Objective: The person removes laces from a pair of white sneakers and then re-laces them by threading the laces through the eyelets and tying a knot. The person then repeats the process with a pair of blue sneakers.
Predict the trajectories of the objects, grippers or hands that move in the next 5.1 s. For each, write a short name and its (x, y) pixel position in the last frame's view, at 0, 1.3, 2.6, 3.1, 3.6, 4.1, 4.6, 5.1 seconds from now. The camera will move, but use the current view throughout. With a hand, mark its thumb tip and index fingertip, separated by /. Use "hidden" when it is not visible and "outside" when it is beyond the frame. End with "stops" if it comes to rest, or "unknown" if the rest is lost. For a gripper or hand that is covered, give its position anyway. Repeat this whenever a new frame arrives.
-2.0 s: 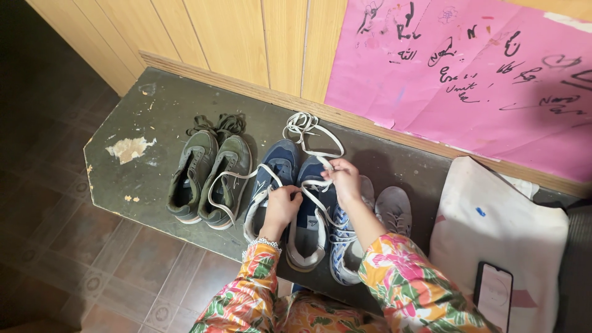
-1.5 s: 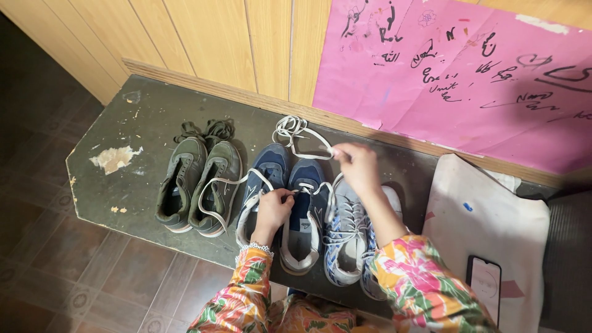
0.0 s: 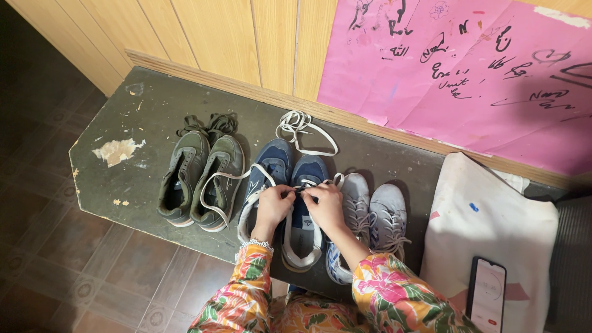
white shoelace: (298, 188) (287, 189) (287, 187) (282, 187) (282, 187) (283, 189) (288, 190) (292, 187)
left hand: (292, 193)/(292, 189) (271, 183)/(271, 163) (280, 189)/(283, 180) (269, 183)/(266, 182) (267, 184)/(263, 182) (275, 180)/(267, 181) (286, 191)/(282, 179) (292, 186)/(286, 182)
right hand: (304, 194)/(305, 193) (306, 202)/(312, 179) (307, 201)/(323, 176) (308, 202)/(323, 177) (308, 200)/(323, 178) (308, 201)/(320, 181) stops

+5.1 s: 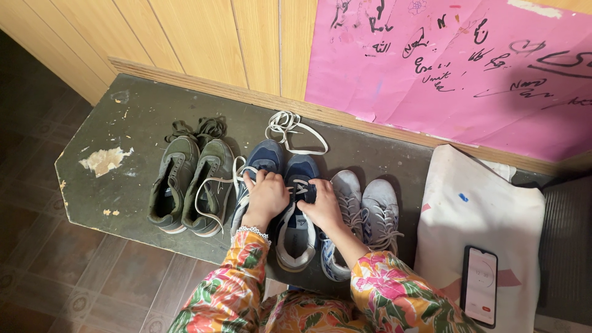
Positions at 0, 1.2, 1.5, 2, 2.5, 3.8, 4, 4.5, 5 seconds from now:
white shoelace: (285, 189) (300, 143) (305, 152) (308, 158) (303, 167) (298, 189) stops
left hand: (285, 188)/(279, 184) (293, 124)/(304, 111) (316, 132)/(316, 112) (309, 141)/(310, 135) (301, 165)/(297, 161) (298, 197)/(295, 194) stops
right hand: (301, 203)/(312, 182) (308, 198)/(313, 195) (307, 198)/(312, 195) (304, 199)/(311, 196) (309, 173)/(310, 167) (313, 196)/(310, 193) stops

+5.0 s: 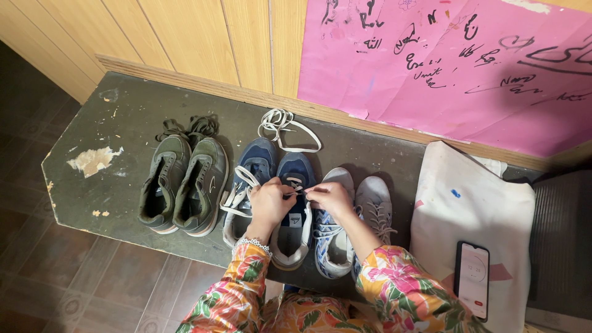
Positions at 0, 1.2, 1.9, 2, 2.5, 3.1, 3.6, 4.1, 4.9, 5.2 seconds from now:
white shoelace: (296, 189) (295, 182) (289, 174) (290, 174) (299, 178) (283, 168) (273, 179) (270, 186) (253, 193) (250, 193)
left hand: (294, 197)/(292, 193) (299, 198)/(298, 191) (297, 179)/(296, 176) (295, 176)/(295, 170) (304, 189)/(299, 191) (276, 155)/(280, 149) (292, 201)/(285, 188) (293, 204)/(283, 192) (286, 207)/(279, 184) (287, 210)/(283, 201)
right hand: (308, 194)/(305, 192) (310, 188)/(309, 187) (302, 188)/(303, 174) (298, 194)/(300, 189) (304, 172)/(297, 165) (296, 183)/(298, 181) (296, 175)/(295, 170) (282, 185)/(279, 180) (257, 190)/(258, 178) (256, 197)/(258, 194)

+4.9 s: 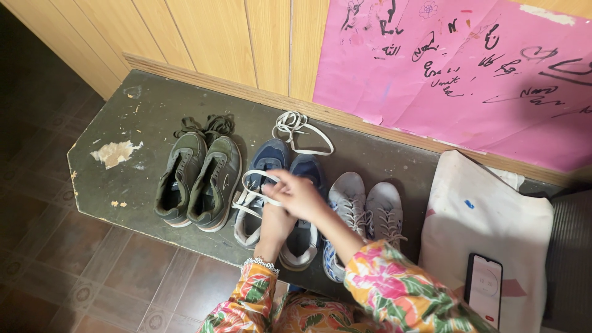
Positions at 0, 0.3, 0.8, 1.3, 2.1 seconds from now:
white shoelace: (265, 192) (261, 193) (288, 184) (307, 177) (298, 176)
left hand: (296, 208)/(290, 185) (296, 211)/(293, 201) (244, 164)/(258, 165) (307, 196)/(310, 192) (286, 175)/(289, 176)
right hand: (268, 190)/(270, 178) (267, 197)/(270, 193) (310, 183)/(311, 181) (311, 160)/(305, 148) (307, 176)/(301, 168)

